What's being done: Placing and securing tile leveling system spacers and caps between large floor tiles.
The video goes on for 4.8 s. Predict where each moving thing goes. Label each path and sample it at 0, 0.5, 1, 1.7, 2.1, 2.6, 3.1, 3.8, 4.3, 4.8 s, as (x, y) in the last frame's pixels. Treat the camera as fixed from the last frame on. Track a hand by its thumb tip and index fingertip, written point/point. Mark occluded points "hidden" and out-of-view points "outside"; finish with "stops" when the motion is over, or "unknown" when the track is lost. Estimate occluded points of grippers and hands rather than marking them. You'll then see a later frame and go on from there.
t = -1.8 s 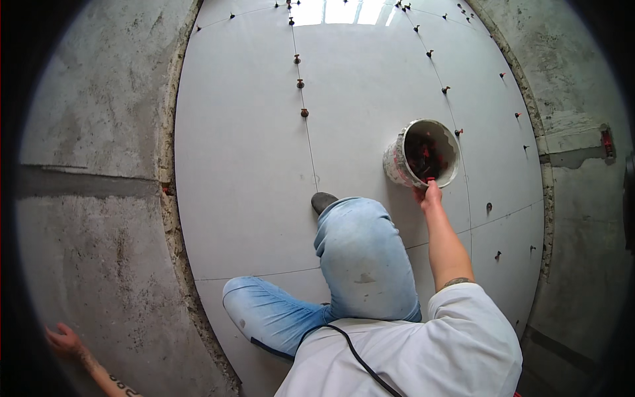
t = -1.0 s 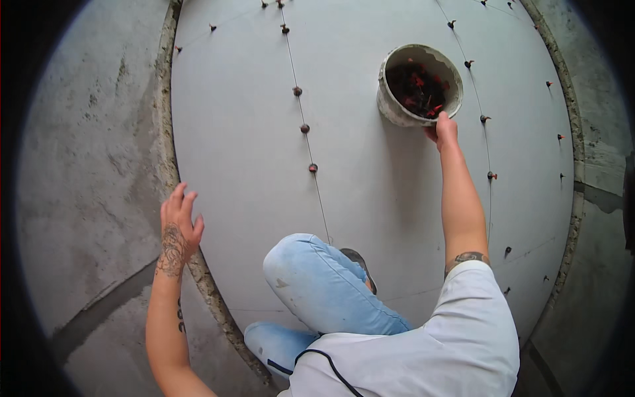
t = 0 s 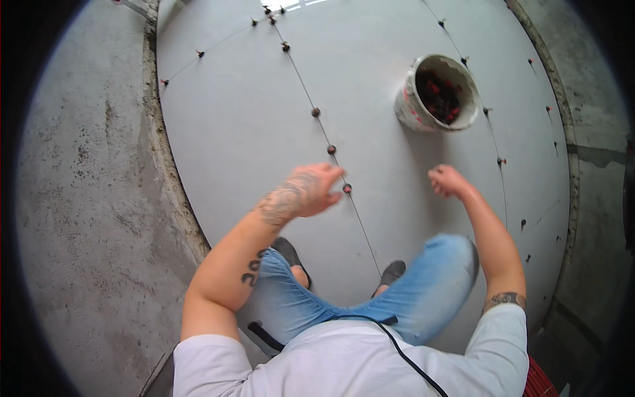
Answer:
black and red tile leveler: (347, 188) hidden hidden (346, 188) (345, 188) (345, 187) (345, 187) (369, 155) (391, 126) hidden
left hand: (335, 195)/(336, 176) (368, 209)/(377, 192) (370, 183)/(377, 166) (326, 184)/(336, 167) (328, 185)/(340, 168) (329, 185)/(339, 168) (328, 184)/(338, 167) (325, 176)/(333, 161) (315, 137)/(314, 126) (298, 142)/(299, 131)
right hand: (427, 173)/(431, 179) (350, 198)/(354, 204) (354, 193)/(358, 196) (349, 198)/(352, 201) (354, 197)/(356, 198) (352, 198)/(353, 200) (355, 197)/(355, 199) (353, 192)/(353, 199) (402, 136)/(401, 148) (350, 165)/(356, 165)

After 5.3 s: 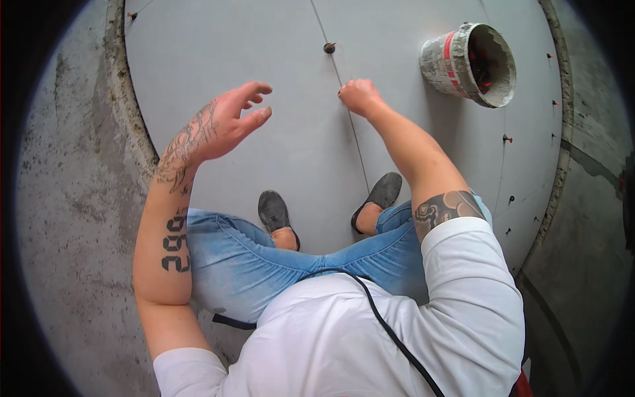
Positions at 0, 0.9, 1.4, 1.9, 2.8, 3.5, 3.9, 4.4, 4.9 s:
left hand: (269, 106)/(266, 90) (276, 106)/(275, 94) (278, 107)/(275, 95) (280, 106)/(279, 95) (287, 111)/(285, 98) unknown

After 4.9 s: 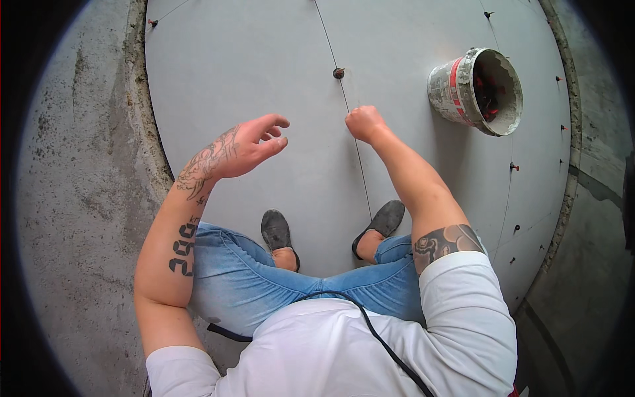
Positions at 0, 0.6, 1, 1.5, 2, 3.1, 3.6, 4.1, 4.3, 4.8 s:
black and red tile leveler: (349, 117) (353, 115) (463, 72) hidden hidden hidden hidden hidden hidden hidden
black and red tile leveler: (338, 72) (338, 72) (338, 72) (338, 72) (345, 70) (316, 60) (315, 53) (359, 74) (435, 74) hidden
left hand: (284, 139)/(284, 128) (288, 139)/(288, 126) (289, 139)/(291, 127) (317, 127)/(314, 116) (338, 61)/(326, 57) (317, 45)/(316, 57) (315, 43)/(311, 48) (343, 64)/(339, 71) (408, 57)/(403, 69) (434, 98)/(428, 103)
right hand: (357, 124)/(358, 126) (358, 113)/(362, 116) (470, 81)/(466, 99) (413, 294)/(423, 266) (417, 337)/(431, 307) (391, 325)/(403, 303) (385, 320)/(397, 297) (402, 333)/(418, 301) (401, 337)/(417, 302) (422, 341)/(439, 318)

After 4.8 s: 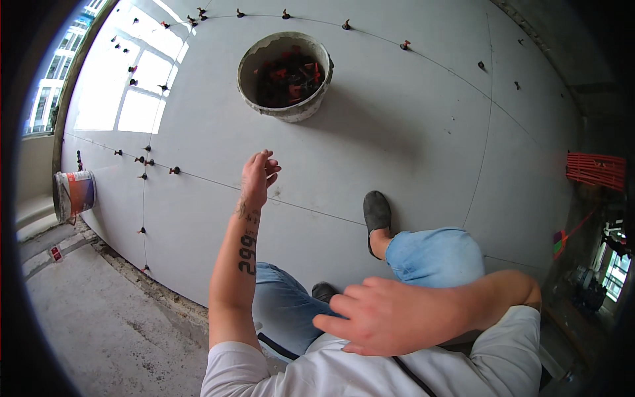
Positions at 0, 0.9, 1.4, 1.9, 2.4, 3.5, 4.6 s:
cement-stained white bucket: (286, 76) (250, 100) (235, 88) (222, 79) (213, 87) (222, 76) (221, 77)
black and red tile leveler: (405, 46) (405, 46) (405, 46) (405, 46) (405, 46) (413, 61) (420, 49)
left hand: (266, 150)/(274, 151) (210, 121)/(218, 128) (204, 123)/(215, 128) (202, 110)/(209, 120) (176, 110)/(185, 116) (183, 100)/(183, 110) (186, 98)/(186, 109)
right hand: (352, 344)/(342, 324) (294, 251)/(275, 233) (277, 127)/(266, 118) (348, 76)/(350, 69) (405, 75)/(410, 76) (417, 59)/(424, 68) (424, 50)/(424, 60)

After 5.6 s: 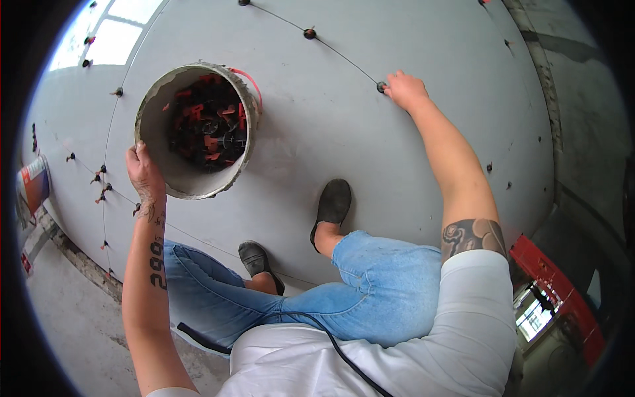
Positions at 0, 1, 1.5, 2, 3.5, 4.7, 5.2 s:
black and red tile leveler: (382, 87) (384, 88) (383, 65) hidden hidden hidden hidden
left hand: (139, 142)/(144, 146) (145, 141)/(146, 148) (148, 138)/(148, 143) (143, 138)/(149, 142) (150, 142)/(150, 146) stops
right hand: (388, 89)/(395, 83) (389, 83)/(395, 92) (390, 68)/(391, 79) (315, 66)/(323, 71) (313, 31)/(323, 32) (314, 29)/(327, 28) (318, 26)/(328, 31)

